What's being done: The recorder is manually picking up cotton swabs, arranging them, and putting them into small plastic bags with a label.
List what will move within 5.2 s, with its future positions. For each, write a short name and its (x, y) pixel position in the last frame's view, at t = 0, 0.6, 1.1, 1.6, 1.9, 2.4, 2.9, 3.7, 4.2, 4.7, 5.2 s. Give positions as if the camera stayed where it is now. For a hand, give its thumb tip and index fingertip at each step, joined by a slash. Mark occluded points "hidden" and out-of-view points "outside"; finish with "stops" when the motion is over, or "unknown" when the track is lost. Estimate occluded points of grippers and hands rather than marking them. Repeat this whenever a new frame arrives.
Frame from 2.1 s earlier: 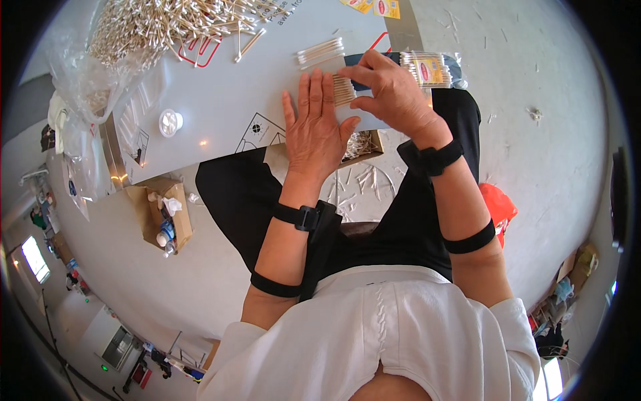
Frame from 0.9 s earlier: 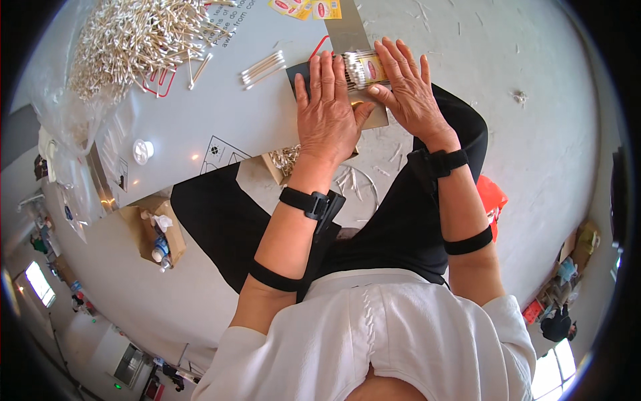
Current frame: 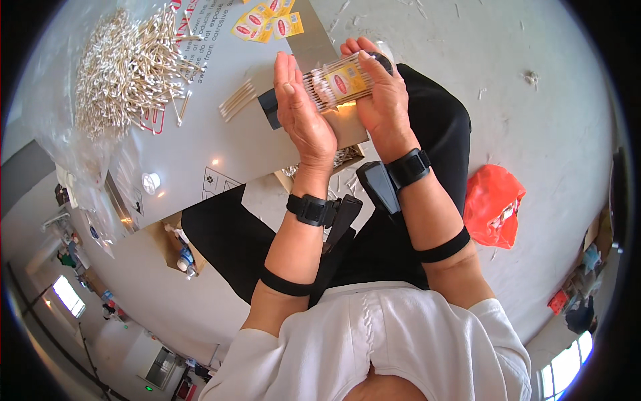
small clear swab bag with yellow label: (346, 81) (356, 75) (362, 73) (365, 69) (366, 71) (387, 105) (302, 136) (279, 140) (285, 138) (281, 140) (285, 135)
bunch of wooden cotton swabs: (319, 89) (342, 79) hidden hidden hidden hidden hidden hidden hidden hidden hidden
left hand: (286, 84)/(283, 54) (314, 88)/(300, 51) (318, 106)/(306, 65) (293, 88)/(294, 51) (291, 84)/(302, 49) (356, 112)/(378, 92) (272, 161)/(269, 159) (276, 134)/(275, 133) (275, 134)/(275, 133) (278, 147)/(271, 138) (271, 135)/(266, 138)
right hand: (360, 55)/(359, 41) (364, 58)/(361, 42) (370, 59)/(362, 42) (365, 59)/(359, 42) (362, 60)/(360, 43) (392, 75)/(380, 75) (335, 106)/(325, 111) (285, 135)/(286, 131) (291, 131)/(289, 127) (300, 138)/(294, 128) (299, 131)/(300, 123)

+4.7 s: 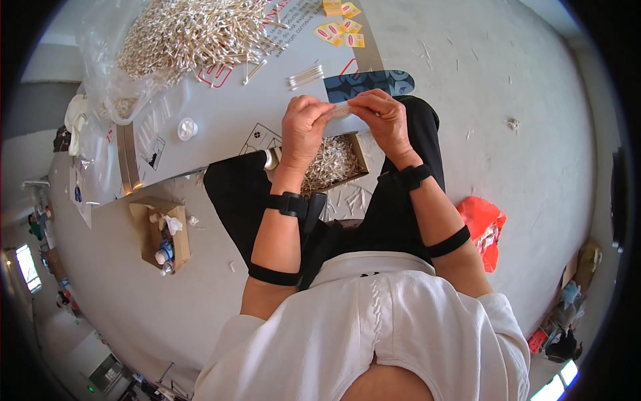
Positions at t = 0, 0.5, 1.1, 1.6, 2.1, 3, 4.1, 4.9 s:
small clear swab bag with yellow label: (340, 109) (340, 109) (339, 108) (337, 110) (327, 110) (327, 126) (327, 204) (333, 219)
left hand: (332, 117)/(332, 107) (328, 108)/(324, 109) (329, 108)/(327, 106) (322, 110)/(323, 108) (322, 139)/(327, 123) (314, 129)/(317, 115) (306, 178)/(307, 181) (301, 191)/(305, 194)
right hand: (353, 111)/(352, 103) (351, 109)/(352, 104) (348, 106)/(348, 105) (350, 107)/(352, 104) (342, 140)/(343, 136) (344, 122)/(348, 119) (338, 183)/(339, 174) (338, 199)/(343, 192)

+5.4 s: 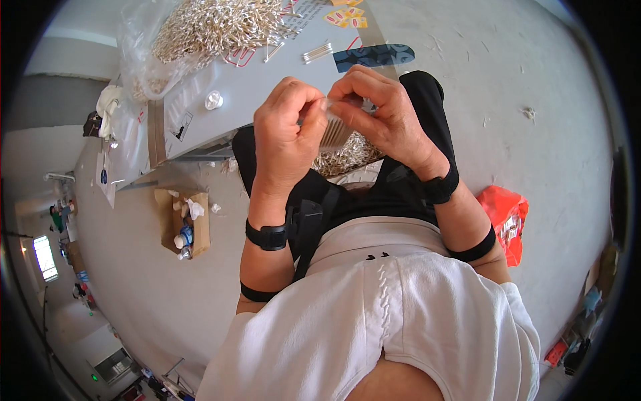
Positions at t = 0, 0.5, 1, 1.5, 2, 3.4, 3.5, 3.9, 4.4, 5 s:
small clear swab bag with yellow label: (335, 128) (331, 121) (340, 80) (333, 94) (350, 115) (356, 104) (356, 105) (359, 104) (352, 104) (350, 103)
left hand: (324, 104)/(320, 101) (301, 100)/(300, 101) (322, 110)/(322, 105) (361, 110)/(348, 78) (375, 130)/(364, 91) (326, 108)/(337, 75) (345, 118)/(343, 80) (351, 117)/(345, 88) (322, 101)/(341, 85) (341, 106)/(351, 86)
right hand: (339, 110)/(343, 103) (375, 97)/(376, 94) (362, 79)/(343, 98) (350, 114)/(344, 112) (356, 117)/(345, 102) (363, 106)/(352, 89) (363, 105)/(352, 88) (363, 106)/(353, 87) stops

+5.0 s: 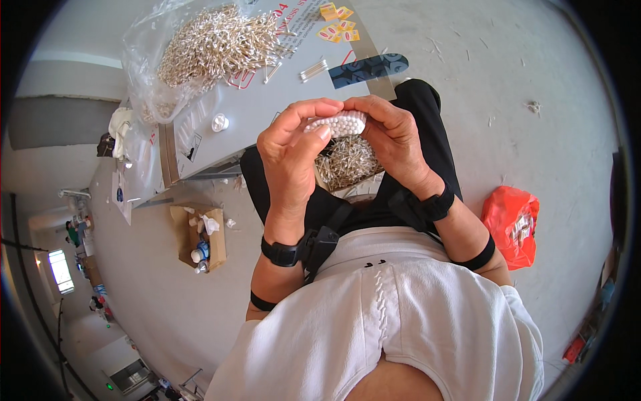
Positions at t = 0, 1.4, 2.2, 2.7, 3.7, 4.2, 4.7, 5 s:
left hand: (326, 130)/(334, 110) (330, 118)/(309, 96) (334, 118)/(315, 107) (333, 125)/(323, 115) (344, 135)/(327, 100) (337, 119)/(338, 107) (355, 142)/(347, 109) (367, 140)/(358, 113)
right hand: (354, 123)/(345, 107) (339, 137)/(331, 135) (341, 134)/(331, 131) (342, 132)/(334, 127) (349, 127)/(339, 110) (349, 127)/(340, 111) stops

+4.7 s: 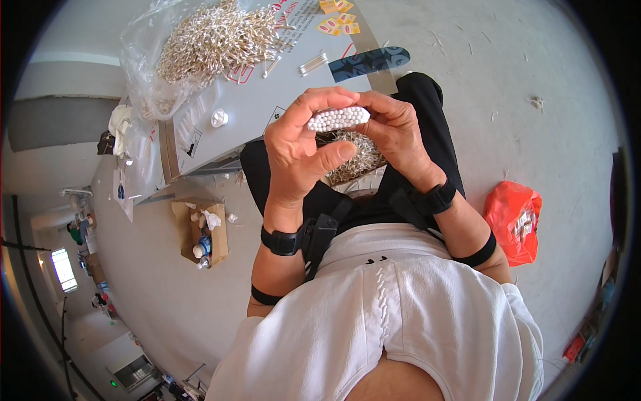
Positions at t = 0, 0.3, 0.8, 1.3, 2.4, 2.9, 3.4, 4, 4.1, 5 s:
small clear swab bag with yellow label: (338, 119) (343, 124) (349, 120) (338, 120) (340, 114) (337, 110) (343, 103) (335, 101) (337, 96) (322, 104)
left hand: (355, 137)/(347, 104) (368, 135)/(359, 107) (355, 127)/(357, 109) (361, 120)/(359, 108) (338, 110)/(333, 95) (316, 106)/(307, 84) (319, 134)/(318, 105) (314, 128)/(308, 122) (309, 124)/(303, 120) (314, 109)/(314, 119)
right hand: (350, 122)/(342, 105) (353, 121)/(344, 105) (350, 126)/(340, 107) (348, 128)/(342, 112) (346, 131)/(338, 119) (343, 124)/(337, 118) (350, 107)/(341, 108) (345, 110)/(329, 112) (341, 108)/(330, 106) (330, 122)/(333, 115)

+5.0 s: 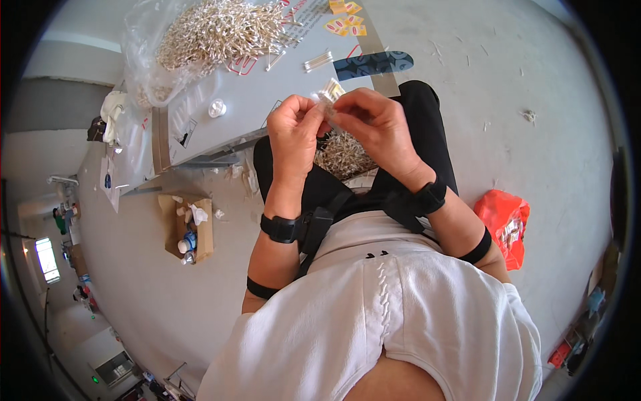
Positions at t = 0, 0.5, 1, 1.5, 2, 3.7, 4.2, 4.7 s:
left hand: (323, 103)/(322, 113) (334, 92)/(332, 99) (331, 90)/(334, 92) (337, 85)/(336, 90) (333, 85)/(334, 92) (311, 105)/(307, 103) (307, 108)/(307, 107) (309, 101)/(310, 103)
right hand: (338, 116)/(341, 110) (335, 108)/(340, 104) (338, 92)/(341, 98) (341, 91)/(341, 96) (341, 91)/(340, 96) (363, 100)/(362, 102) (351, 107)/(350, 103) (348, 100)/(348, 97)

